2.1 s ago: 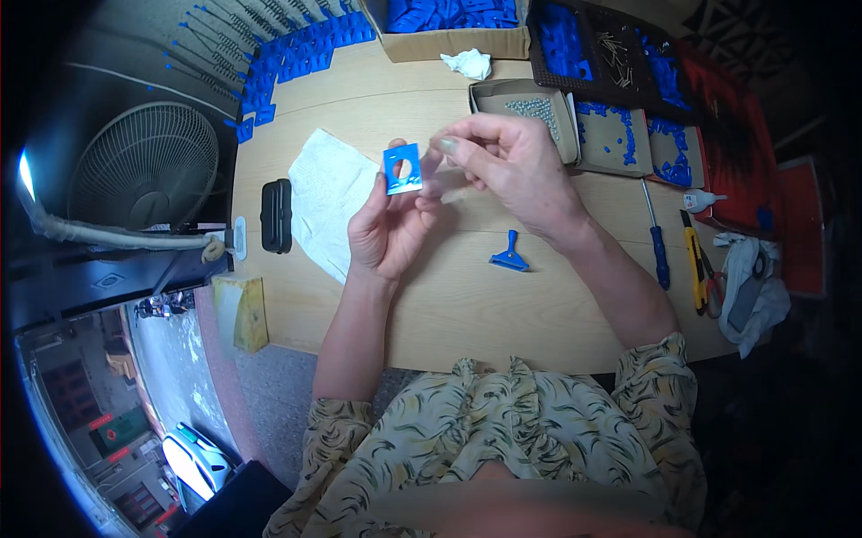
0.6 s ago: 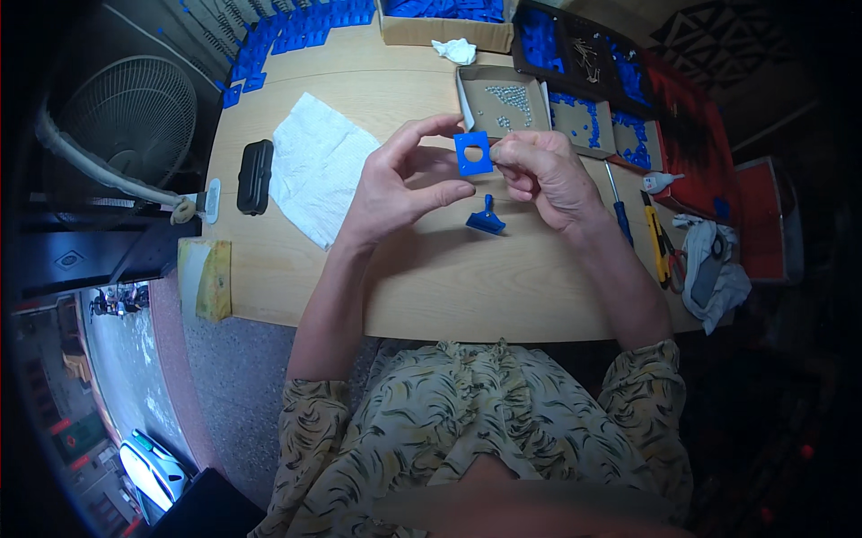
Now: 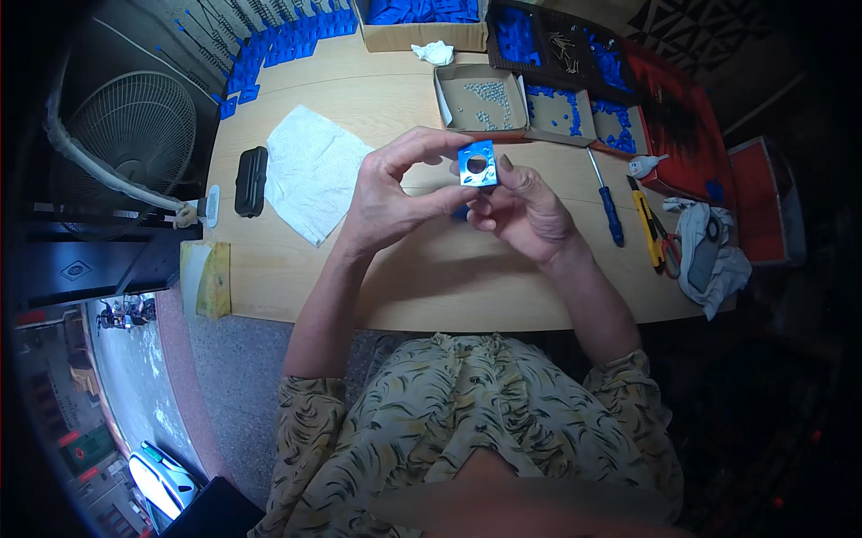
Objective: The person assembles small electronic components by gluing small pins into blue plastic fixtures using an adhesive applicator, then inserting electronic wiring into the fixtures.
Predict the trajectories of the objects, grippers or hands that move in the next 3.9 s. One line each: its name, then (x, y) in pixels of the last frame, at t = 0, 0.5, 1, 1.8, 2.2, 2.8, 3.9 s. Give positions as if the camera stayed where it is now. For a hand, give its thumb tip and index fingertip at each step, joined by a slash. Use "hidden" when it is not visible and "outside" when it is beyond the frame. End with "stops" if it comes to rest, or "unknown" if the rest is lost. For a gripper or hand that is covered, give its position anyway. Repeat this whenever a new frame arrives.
blue plastic plate with round hole: (477, 164) (524, 186) (586, 185) (479, 132) (435, 103) (410, 92) (374, 79)
blue plastic base with stem: (461, 213) (461, 213) (461, 213) (436, 145) (402, 118) (396, 104) (366, 82)
left hand: (469, 189)/(468, 142) (497, 226)/(499, 152) (456, 217)/(465, 188) (438, 132)/(441, 132) (391, 121)/(409, 104) (394, 113)/(403, 89) (361, 95)/(368, 75)
right hand: (509, 162)/(472, 169) (555, 189)/(505, 175) (619, 194)/(564, 177) (506, 127)/(473, 134) (459, 97)/(438, 111) (414, 107)/(424, 88) (380, 86)/(397, 80)

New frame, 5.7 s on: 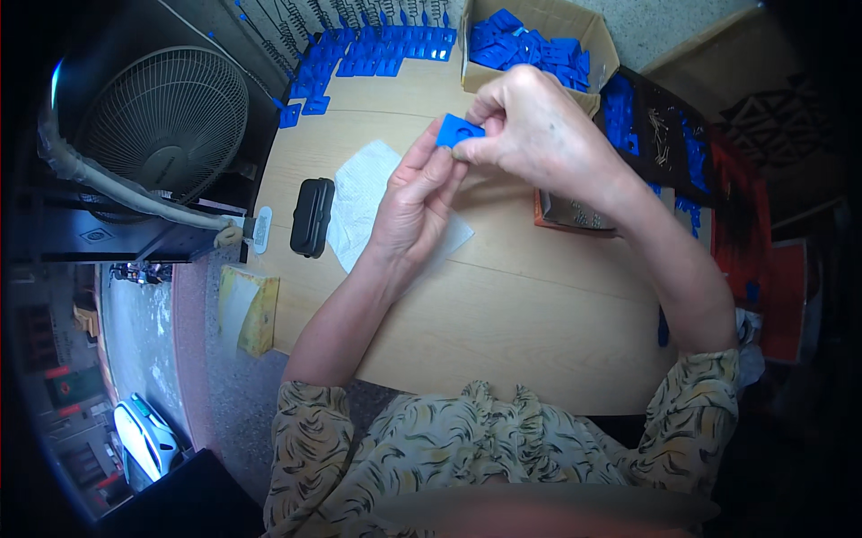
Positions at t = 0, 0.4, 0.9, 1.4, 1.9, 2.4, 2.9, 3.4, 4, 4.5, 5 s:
blue plastic plate with round hole: (459, 133) (441, 110) (462, 105) (483, 119) (490, 130) stops
left hand: (446, 155)/(446, 122) (424, 128)/(427, 102) (444, 125)/(446, 99) (467, 138)/(469, 107) (472, 150)/(475, 117) (478, 153)/(478, 118) (480, 155)/(482, 122) (475, 146)/(481, 121) stops
right hand: (477, 146)/(491, 131) (459, 122)/(478, 107) (478, 117)/(502, 106) (493, 134)/(506, 116) (501, 149)/(510, 124) (505, 150)/(511, 125) (501, 152)/(508, 127) (499, 149)/(506, 126) (497, 151)/(508, 124) (502, 151)/(508, 127) (501, 145)/(510, 125)

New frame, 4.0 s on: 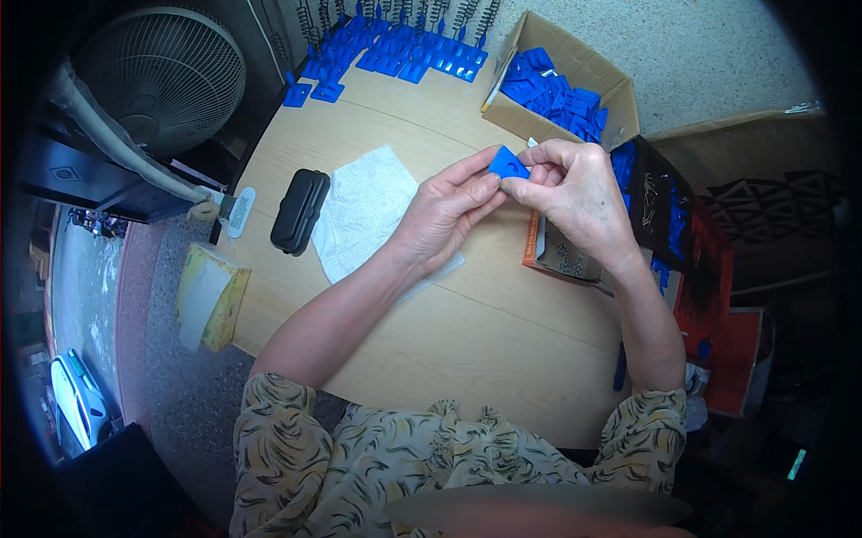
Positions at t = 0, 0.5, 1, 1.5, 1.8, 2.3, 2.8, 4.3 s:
blue plastic plate with round hole: (508, 165) (513, 167) (511, 166) (493, 155) (490, 155) (492, 159) (492, 166) (508, 198)
blue plastic base with stem: hidden hidden hidden hidden hidden hidden (485, 168) (508, 200)
left hand: (489, 179)/(495, 153) (497, 180)/(501, 154) (494, 179)/(499, 153) (475, 165)/(481, 145) (471, 167)/(483, 152) (473, 169)/(484, 155) (475, 165)/(491, 154) (484, 189)/(504, 178)
right hand: (512, 188)/(524, 164) (517, 190)/(525, 167) (518, 184)/(528, 165) (502, 170)/(517, 164) (501, 173)/(514, 166) (495, 174)/(515, 170) (497, 172)/(514, 173) (524, 231)/(530, 202)

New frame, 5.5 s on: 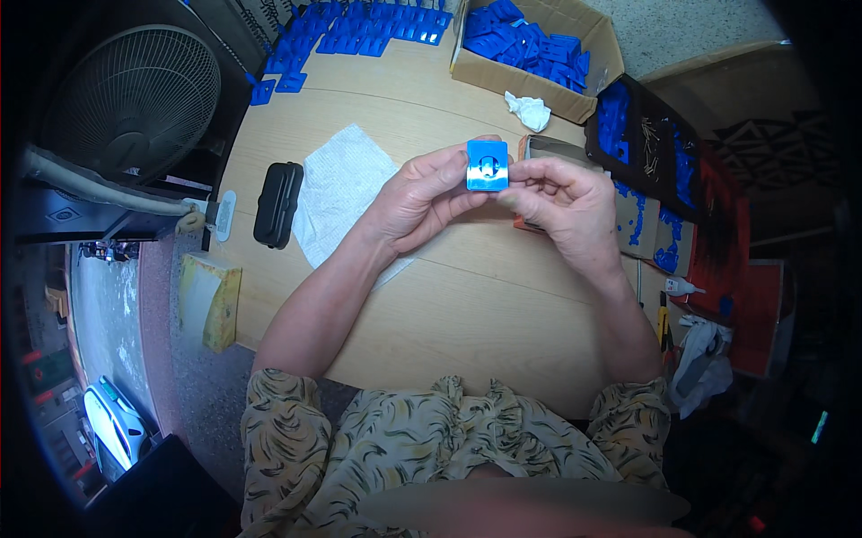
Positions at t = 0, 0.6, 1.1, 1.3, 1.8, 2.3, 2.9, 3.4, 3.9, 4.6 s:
blue plastic plate with round hole: (488, 165) (494, 175) (492, 176) (490, 178) (493, 184) stops
blue plastic base with stem: (488, 168) (494, 177) (491, 178) (490, 179) (493, 186) stops
left hand: (456, 151)/(487, 144) (466, 164)/(493, 154) (464, 165)/(495, 153) (463, 165)/(493, 154) (466, 174)/(496, 161) (469, 172)/(497, 158) (471, 168)/(499, 159) (479, 175)/(501, 166) stops
right hand: (507, 192)/(507, 175) (521, 183)/(511, 186) (520, 180)/(510, 183) (520, 180)/(510, 186) (522, 180)/(517, 195) (522, 172)/(516, 185) (510, 176)/(511, 184) (508, 186)/(516, 191) stops

